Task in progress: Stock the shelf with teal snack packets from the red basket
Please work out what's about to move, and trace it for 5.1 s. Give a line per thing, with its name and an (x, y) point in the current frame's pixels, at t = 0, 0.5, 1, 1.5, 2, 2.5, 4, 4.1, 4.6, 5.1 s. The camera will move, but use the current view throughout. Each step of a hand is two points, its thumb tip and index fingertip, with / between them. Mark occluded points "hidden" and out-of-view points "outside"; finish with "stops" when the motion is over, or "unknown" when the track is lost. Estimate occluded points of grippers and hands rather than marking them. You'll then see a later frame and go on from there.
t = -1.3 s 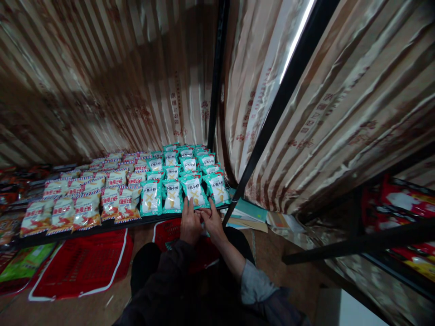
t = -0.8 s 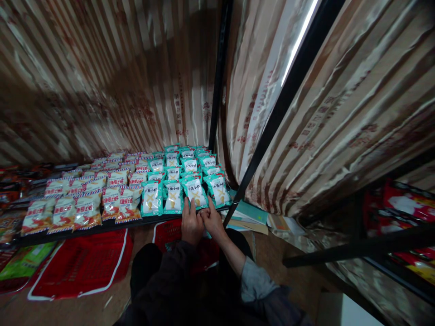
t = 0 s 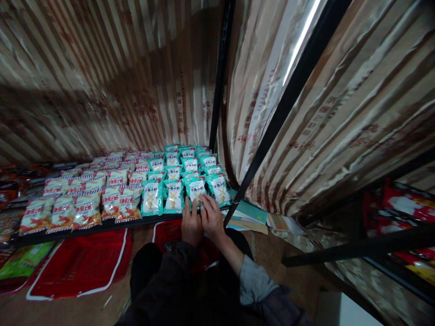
left hand: (198, 213)/(196, 200) (203, 219)/(200, 204) (204, 220)/(200, 204) (202, 213)/(196, 199) (203, 204)/(196, 191) (203, 201)/(197, 187) (204, 199)/(200, 187) (204, 199)/(201, 188) stops
right hand: (204, 207)/(200, 195) (194, 203)/(191, 189) (192, 201)/(189, 187) (194, 201)/(192, 188) (214, 198)/(216, 184) stops

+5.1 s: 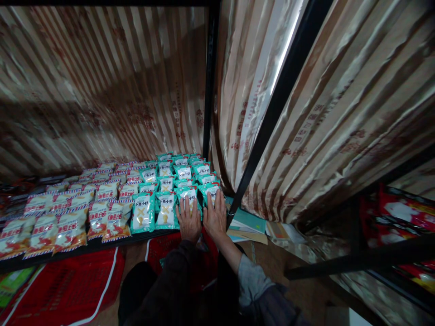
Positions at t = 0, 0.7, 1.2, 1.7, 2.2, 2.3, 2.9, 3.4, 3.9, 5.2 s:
left hand: (198, 212)/(196, 200) (198, 212)/(196, 199) (198, 213)/(196, 201) (200, 217)/(197, 205) (197, 226)/(191, 212) (196, 225)/(190, 210) (197, 225)/(191, 209) (196, 225)/(190, 210) (182, 235)/(174, 220) (167, 224)/(164, 212)
right hand: (208, 208)/(209, 192) (208, 207)/(208, 192) (205, 211)/(205, 195) (205, 216)/(204, 200) (199, 223)/(192, 207) (198, 223)/(190, 206) (193, 214)/(188, 200) (194, 219)/(188, 204) (181, 236)/(173, 220) (167, 219)/(167, 207)

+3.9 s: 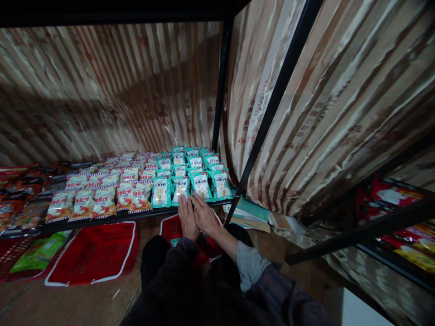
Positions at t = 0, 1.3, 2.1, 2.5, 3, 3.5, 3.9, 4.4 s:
left hand: (196, 210)/(190, 197) (183, 202)/(180, 193) (169, 177)/(173, 173) (174, 164)/(177, 163) (175, 163)/(176, 164) (173, 162)/(175, 162) (172, 160)/(175, 160) (173, 174)/(175, 170)
right hand: (196, 209)/(189, 197) (183, 197)/(183, 188) (186, 201)/(180, 187) (184, 194)/(181, 182) (182, 191)/(178, 180) (182, 191)/(179, 180) (182, 188)/(179, 176) (181, 188)/(180, 176)

